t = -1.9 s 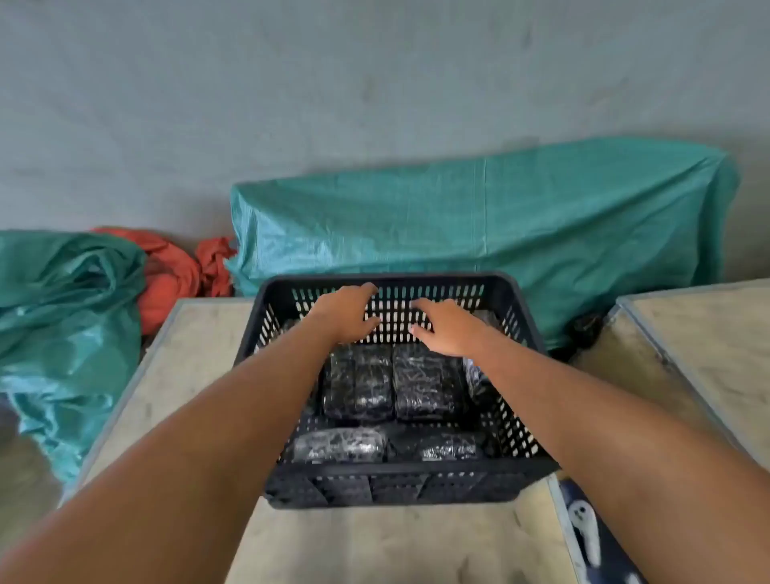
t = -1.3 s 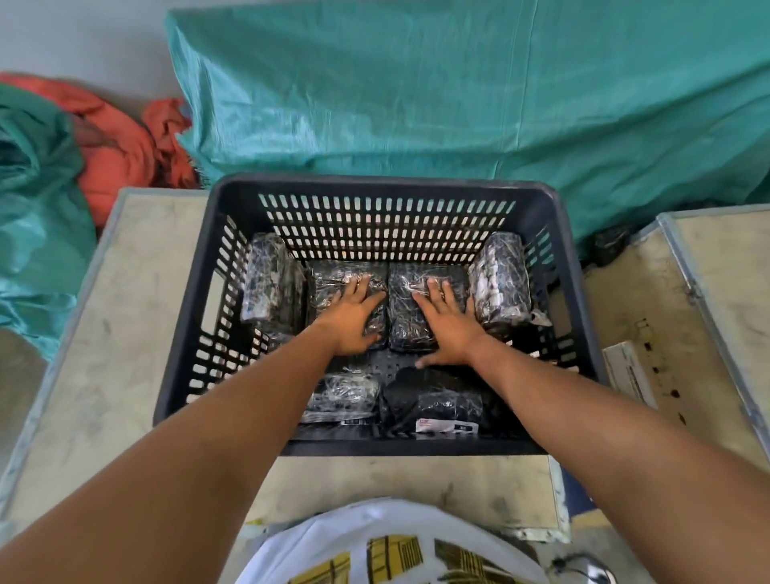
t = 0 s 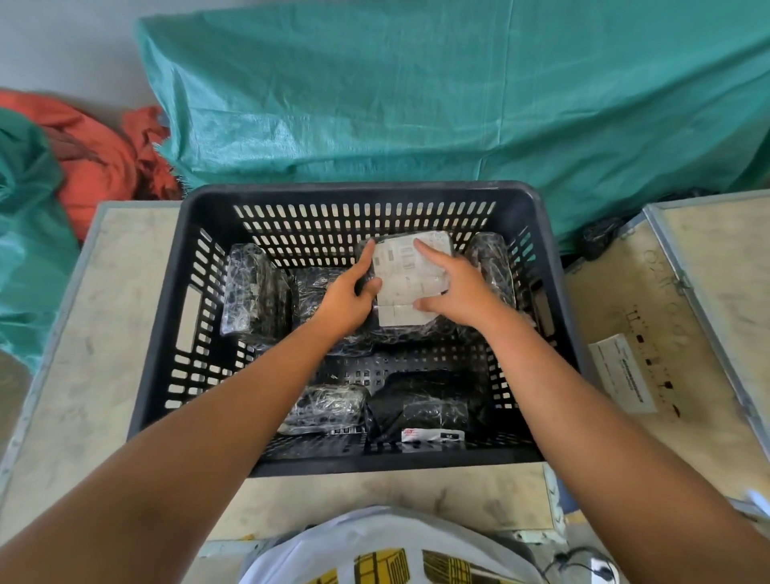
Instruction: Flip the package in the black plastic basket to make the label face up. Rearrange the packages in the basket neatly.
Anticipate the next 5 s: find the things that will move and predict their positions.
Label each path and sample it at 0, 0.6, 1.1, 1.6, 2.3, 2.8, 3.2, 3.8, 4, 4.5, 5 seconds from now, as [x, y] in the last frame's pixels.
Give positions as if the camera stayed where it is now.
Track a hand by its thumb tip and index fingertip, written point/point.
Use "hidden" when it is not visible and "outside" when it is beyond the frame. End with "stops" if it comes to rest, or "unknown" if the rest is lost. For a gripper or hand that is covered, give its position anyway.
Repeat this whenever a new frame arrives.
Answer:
black plastic-wrapped package with white label: [411, 284] [412, 299] [409, 304] [428, 353] [428, 353] [428, 353] hidden hidden hidden hidden hidden
black bubble-wrapped package with white label: [492, 271] [492, 271] [491, 262] [453, 284] [479, 261] [441, 278] [430, 294] [425, 300] [426, 312] [440, 412] [440, 412]
large black package with barcode label: [428, 412] [428, 412] [428, 412] [428, 412] [428, 412] [428, 412] [428, 412] [428, 412] [428, 412] [420, 407] [440, 385]
left hand: [379, 280]/[372, 237] [403, 327]/[387, 266] [399, 337]/[387, 288] [401, 338]/[387, 287] [470, 308]/[435, 213] [410, 265]/[402, 205] [401, 281]/[408, 244] [404, 302]/[402, 260] [402, 296]/[397, 259] [400, 389]/[413, 379] [409, 413]/[431, 355]
right hand: [415, 312]/[415, 245] [424, 322]/[426, 260] [432, 286]/[439, 255] [436, 301]/[453, 247] [486, 221]/[501, 190] [445, 298]/[457, 230] [430, 319]/[444, 254] [425, 329]/[444, 268] [439, 310]/[449, 259] [445, 427]/[428, 389] [456, 377]/[448, 359]

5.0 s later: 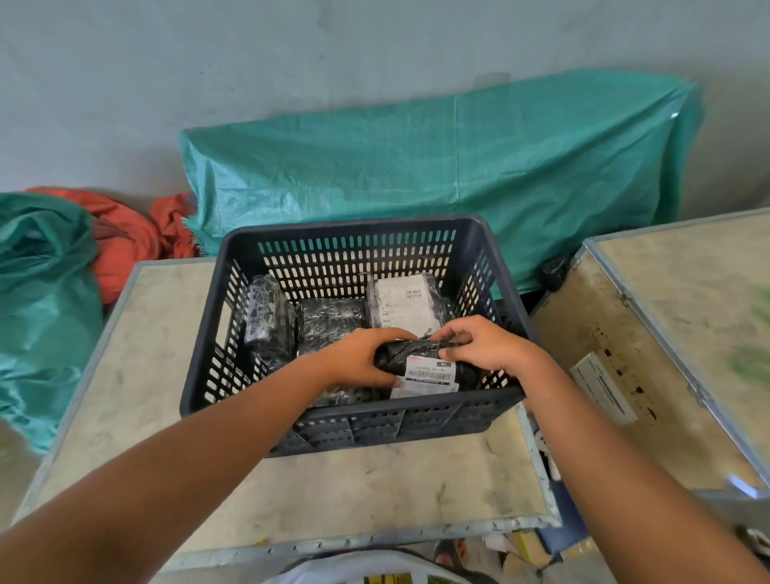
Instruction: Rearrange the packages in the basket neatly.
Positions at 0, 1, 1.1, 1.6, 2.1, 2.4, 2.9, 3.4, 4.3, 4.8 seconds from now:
large black package with barcode label: [426, 365] [415, 293] [414, 298] [406, 297] [407, 297] [405, 295] [414, 298] stops
black plastic-wrapped package with white label: [331, 325] [331, 325] [331, 325] [331, 325] [331, 325] [331, 325] [331, 325] [329, 329] [313, 307] [328, 279]
left hand: [402, 383]/[416, 339] [412, 303]/[403, 250] [410, 309]/[401, 257] [407, 315]/[383, 267] [405, 313]/[380, 266] [375, 328]/[362, 275] [254, 320]/[252, 283] [227, 338]/[222, 291] [243, 321]/[235, 285] [302, 295]/[282, 231]
right hand: [438, 356]/[430, 343] [437, 307]/[429, 254] [434, 309]/[427, 258] [419, 307]/[423, 267] [422, 306]/[426, 273] [402, 310]/[403, 280] [323, 351]/[320, 312] [360, 364]/[316, 327] [326, 297]/[306, 280] [355, 234]/[334, 224]

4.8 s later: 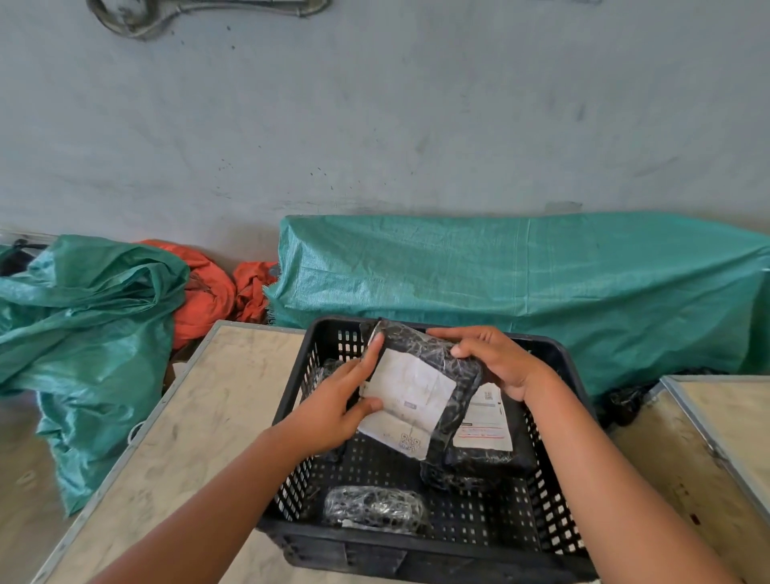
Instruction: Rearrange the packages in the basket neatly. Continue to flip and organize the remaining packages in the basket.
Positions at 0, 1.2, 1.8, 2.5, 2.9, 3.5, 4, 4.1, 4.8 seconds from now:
black plastic-wrapped package with white label: [415, 391] [389, 424] [386, 425] [380, 459] stops
black bubble-wrapped package with white label: [327, 379] [327, 379] [327, 379] [321, 400] [335, 405] [351, 407] [381, 398] [382, 387] [391, 407]
left hand: [383, 400]/[378, 335] [374, 444]/[371, 399] [385, 414]/[380, 379] [304, 413]/[296, 367] [301, 411]/[295, 365] [308, 386]/[306, 343] [367, 398]/[361, 339] [369, 391]/[362, 334] [378, 452]/[369, 373]
right hand: [447, 352]/[426, 336] [398, 453]/[404, 407] [392, 446]/[393, 417] [299, 412]/[326, 379] [324, 420]/[348, 386] [388, 401]/[372, 364] [431, 357]/[426, 326] [423, 370]/[435, 324] [398, 438]/[417, 385]

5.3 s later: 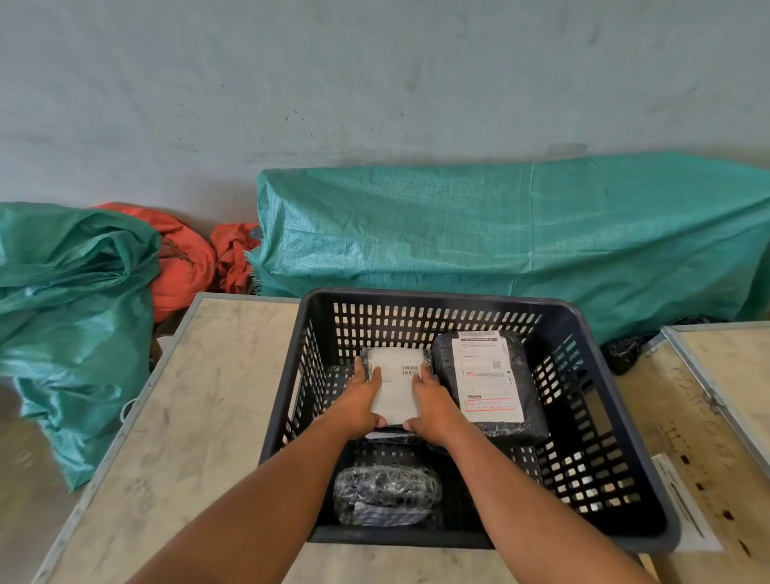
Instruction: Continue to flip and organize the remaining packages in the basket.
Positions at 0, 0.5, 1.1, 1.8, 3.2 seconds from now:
black bubble-wrapped package with white label: [395, 385] [396, 394] [399, 428] stops
black bubble-wrapped package with white label: [386, 495] [386, 495] [392, 482] [422, 397] [399, 373]
left hand: [380, 426]/[372, 363] [375, 415]/[385, 366] [358, 506]/[380, 462] [385, 404]/[393, 341] [385, 410]/[375, 342]
right hand: [406, 422]/[421, 368] [421, 415]/[415, 379] [415, 499]/[397, 472] [462, 372]/[455, 354] [402, 418]/[426, 340]

